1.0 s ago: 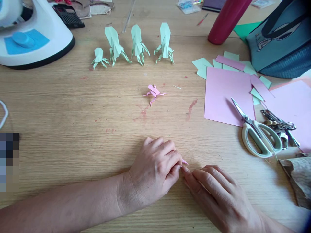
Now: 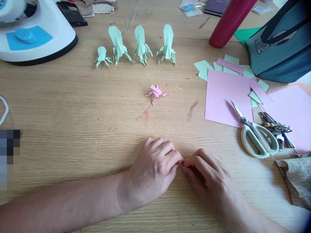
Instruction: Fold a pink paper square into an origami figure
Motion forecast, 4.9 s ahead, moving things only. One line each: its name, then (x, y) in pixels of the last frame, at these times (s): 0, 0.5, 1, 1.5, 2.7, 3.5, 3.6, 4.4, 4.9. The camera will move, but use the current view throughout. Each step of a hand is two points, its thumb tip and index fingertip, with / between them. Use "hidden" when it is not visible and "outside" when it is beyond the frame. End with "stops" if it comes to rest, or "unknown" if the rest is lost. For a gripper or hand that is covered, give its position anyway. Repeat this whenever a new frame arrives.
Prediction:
partly folded pink origami paper: (182, 162) (184, 161) (184, 161) (183, 160) (177, 158) (174, 156) stops
left hand: (177, 161)/(176, 166) (178, 161)/(179, 164) (178, 160)/(179, 163) (178, 160)/(178, 163) (170, 156)/(170, 161) (163, 155)/(162, 165) (162, 156)/(162, 164) (166, 154)/(166, 158) (165, 150)/(165, 154)
right hand: (187, 166)/(186, 172) (196, 175)/(184, 168) (202, 179)/(181, 169) (201, 177)/(180, 171) (197, 177)/(177, 168) (195, 178)/(175, 167) (195, 178)/(175, 168) (198, 180)/(176, 166) (193, 178)/(173, 167)

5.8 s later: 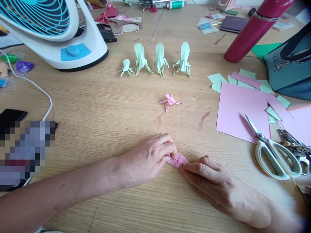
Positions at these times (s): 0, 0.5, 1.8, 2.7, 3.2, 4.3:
partly folded pink origami paper: (178, 160) (178, 159) (175, 159) (175, 158) (176, 158) (190, 154)
left hand: (169, 156)/(174, 162) (168, 173)/(181, 163) (158, 182)/(172, 165) (164, 176)/(178, 163) (165, 179)/(180, 164) (185, 166)/(198, 159)
right hand: (197, 181)/(181, 176) (197, 183)/(180, 174) (194, 186)/(180, 175) (193, 184)/(178, 176) (195, 184)/(179, 175) (199, 172)/(183, 165)

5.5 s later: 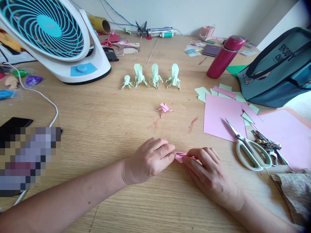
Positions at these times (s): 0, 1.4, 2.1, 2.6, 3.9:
partly folded pink origami paper: (180, 157) (176, 158) (177, 157) (175, 157) (173, 156)
left hand: (173, 157)/(176, 156) (173, 163)/(173, 164) (175, 159)/(174, 161) (170, 156)/(168, 161) (169, 155)/(166, 159)
right hand: (187, 161)/(184, 163) (184, 170)/(176, 165) (184, 165)/(177, 164) (181, 163)/(178, 165) (181, 161)/(179, 162)

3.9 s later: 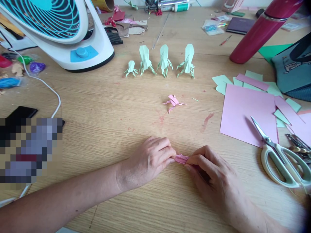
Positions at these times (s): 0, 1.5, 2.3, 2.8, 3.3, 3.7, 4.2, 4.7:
partly folded pink origami paper: (180, 159) (180, 158) (180, 158) (179, 158) (179, 157) (179, 156) (187, 158) (188, 160)
left hand: (176, 157)/(172, 160) (171, 155)/(171, 160) (172, 155)/(173, 157) (162, 168)/(174, 160) (164, 169)/(176, 158) (163, 169)/(178, 159) (172, 181)/(188, 166) (177, 187)/(188, 164)
right hand: (190, 165)/(187, 166) (191, 162)/(191, 170) (192, 161)/(189, 168) (192, 161)/(189, 168) (191, 162)/(190, 170) (192, 162)/(189, 168) (193, 162)/(190, 169) (197, 164)/(194, 169)

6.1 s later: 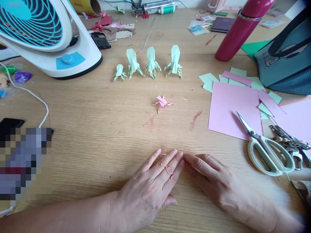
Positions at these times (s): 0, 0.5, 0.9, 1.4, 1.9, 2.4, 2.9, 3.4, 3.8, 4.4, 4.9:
partly folded pink origami paper: (171, 155) (184, 159) (183, 159) (183, 159) (182, 159) (183, 159) (182, 160) (180, 160) (178, 158) (177, 158) (175, 157)
left hand: (177, 197)/(183, 163) (177, 199)/(183, 161) (176, 195)/(182, 163) (178, 191)/(183, 163) (178, 205)/(182, 162) (176, 196)/(185, 163) (175, 195)/(182, 163) (165, 174)/(178, 161) (169, 179)/(178, 160) (169, 186)/(176, 160) (160, 176)/(171, 158)
right hand: (197, 177)/(182, 169) (209, 183)/(185, 168) (202, 183)/(186, 171) (202, 185)/(183, 171) (195, 180)/(182, 161) (200, 183)/(184, 166) (198, 182)/(186, 171) (198, 183)/(182, 168) (190, 180)/(179, 167) (187, 183)/(179, 165) (187, 181)/(179, 170)

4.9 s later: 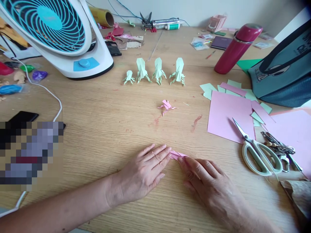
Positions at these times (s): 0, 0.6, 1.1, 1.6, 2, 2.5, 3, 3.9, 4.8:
partly folded pink origami paper: (176, 155) (179, 159) (178, 162) (192, 153) (186, 156) (187, 150) (190, 151) (182, 138) (185, 143)
left hand: (163, 171)/(173, 156) (162, 168)/(171, 158) (178, 158)/(169, 158) (208, 155)/(193, 151) (201, 162)/(185, 155) (201, 154)/(185, 151) (203, 156)/(191, 156) (190, 134)/(177, 139) (195, 140)/(182, 146)
right hand: (187, 178)/(180, 167) (178, 157)/(181, 160) (172, 165)/(181, 162) (193, 154)/(196, 169) (183, 160)/(187, 170) (186, 157)/(188, 169) (183, 158)/(190, 169) (191, 158)/(192, 159) (189, 161)/(187, 165)

